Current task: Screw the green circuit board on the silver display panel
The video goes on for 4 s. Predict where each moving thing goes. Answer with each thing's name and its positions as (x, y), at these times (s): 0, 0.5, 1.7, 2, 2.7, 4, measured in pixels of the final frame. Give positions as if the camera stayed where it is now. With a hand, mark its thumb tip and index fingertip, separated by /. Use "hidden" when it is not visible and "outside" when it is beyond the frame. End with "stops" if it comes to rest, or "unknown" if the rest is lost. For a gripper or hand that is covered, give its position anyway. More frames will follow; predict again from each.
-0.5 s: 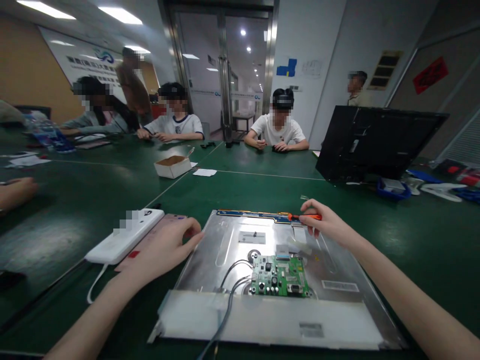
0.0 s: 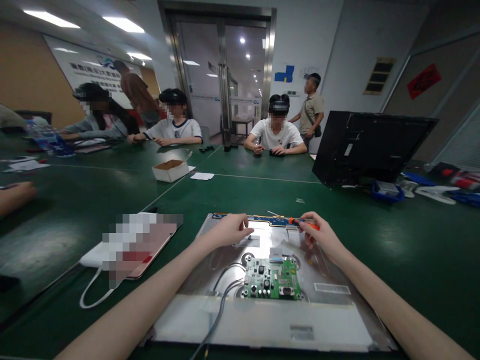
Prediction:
orange and black screwdriver: (301, 222) (303, 224) (306, 220) (306, 219) (306, 217) (315, 232)
left hand: (256, 232)/(248, 231) (247, 234)/(250, 237) (292, 262)/(294, 263) stops
right hand: (297, 221)/(301, 221) (297, 223)/(300, 222) (304, 217)/(307, 216) (308, 213)/(309, 218) (312, 216)/(313, 215) (312, 225)/(313, 215)

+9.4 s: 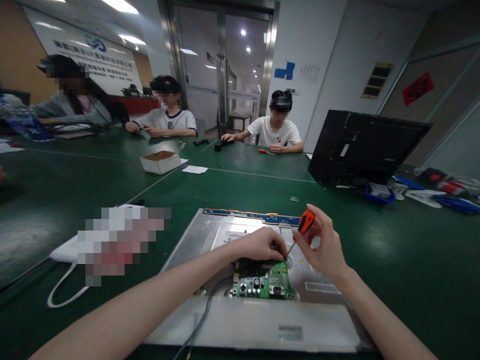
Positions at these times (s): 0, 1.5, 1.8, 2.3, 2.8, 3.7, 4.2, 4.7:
right hand: (295, 232)/(303, 205) (295, 233)/(300, 211) (299, 233)/(301, 208) (300, 233)/(301, 210) (303, 234)/(302, 209) (299, 235)/(302, 215) stops

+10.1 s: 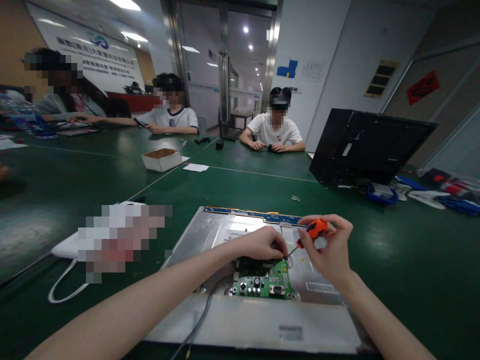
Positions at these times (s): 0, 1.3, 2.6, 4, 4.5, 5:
right hand: (301, 231)/(318, 219) (303, 232)/(315, 218) (301, 232)/(315, 220) (299, 232)/(315, 216) (302, 231)/(308, 213) (305, 228)/(307, 211)

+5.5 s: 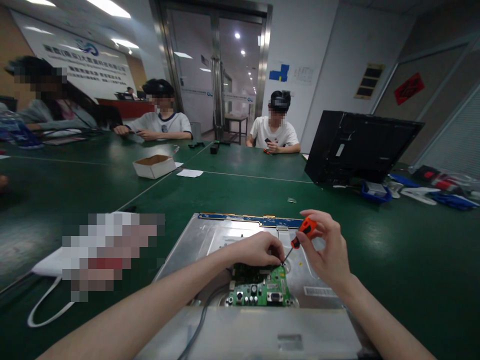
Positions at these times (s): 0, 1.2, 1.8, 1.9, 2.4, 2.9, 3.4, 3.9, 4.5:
right hand: (300, 233)/(306, 219) (299, 232)/(309, 216) (299, 229)/(308, 216) (300, 229)/(304, 215) (299, 231)/(310, 220) (295, 231)/(305, 218) (297, 232)/(298, 214) stops

